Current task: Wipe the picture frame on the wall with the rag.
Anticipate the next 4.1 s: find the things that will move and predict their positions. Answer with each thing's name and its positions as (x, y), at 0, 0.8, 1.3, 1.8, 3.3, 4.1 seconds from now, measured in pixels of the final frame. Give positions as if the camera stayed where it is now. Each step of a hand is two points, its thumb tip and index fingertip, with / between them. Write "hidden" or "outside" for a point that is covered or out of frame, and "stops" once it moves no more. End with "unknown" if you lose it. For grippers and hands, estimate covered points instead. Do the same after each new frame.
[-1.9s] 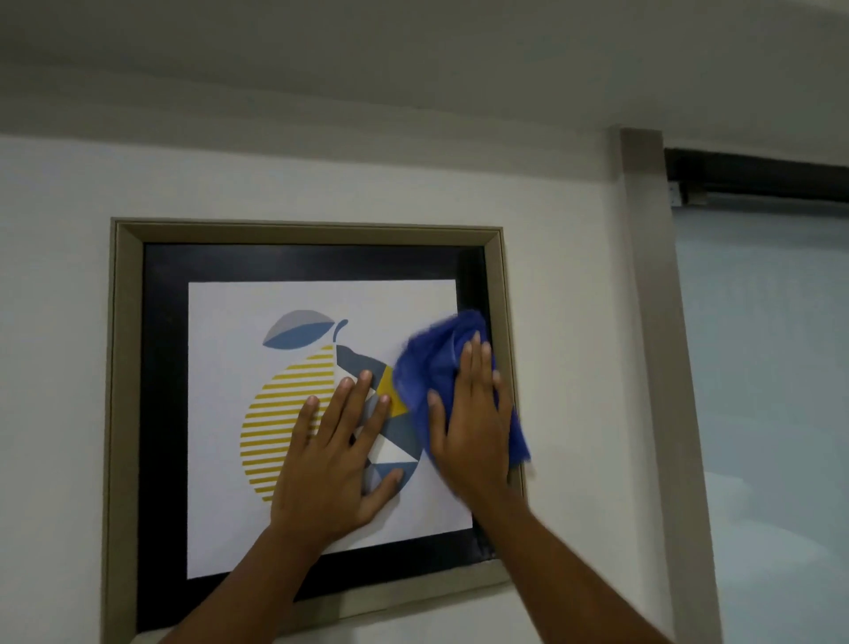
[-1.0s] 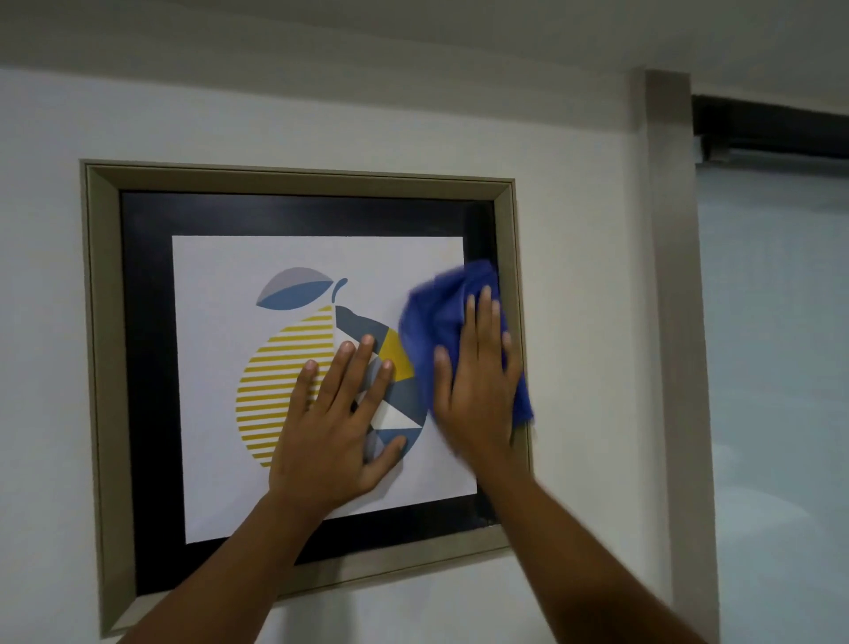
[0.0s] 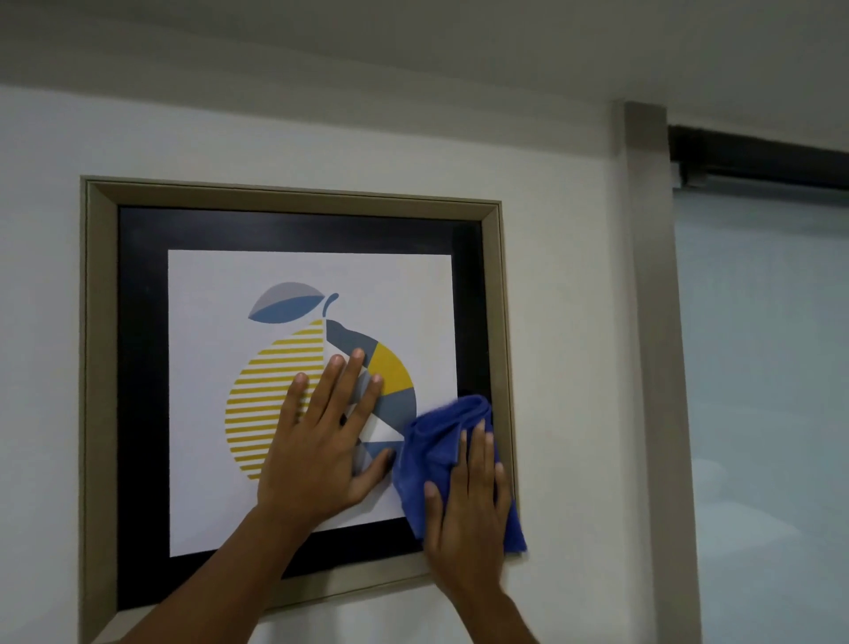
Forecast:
blue rag: (454, 471) (452, 452) (442, 267) (453, 507) (479, 530) outside
left hand: (390, 446)/(369, 371) (390, 445)/(370, 371) (388, 445)/(370, 373) (391, 445)/(370, 372) (430, 493)/(414, 411) outside
right hand: (434, 469)/(470, 424) (432, 459)/(470, 415) (422, 261)/(456, 223) (432, 493)/(459, 448) (476, 572)/(475, 504) outside

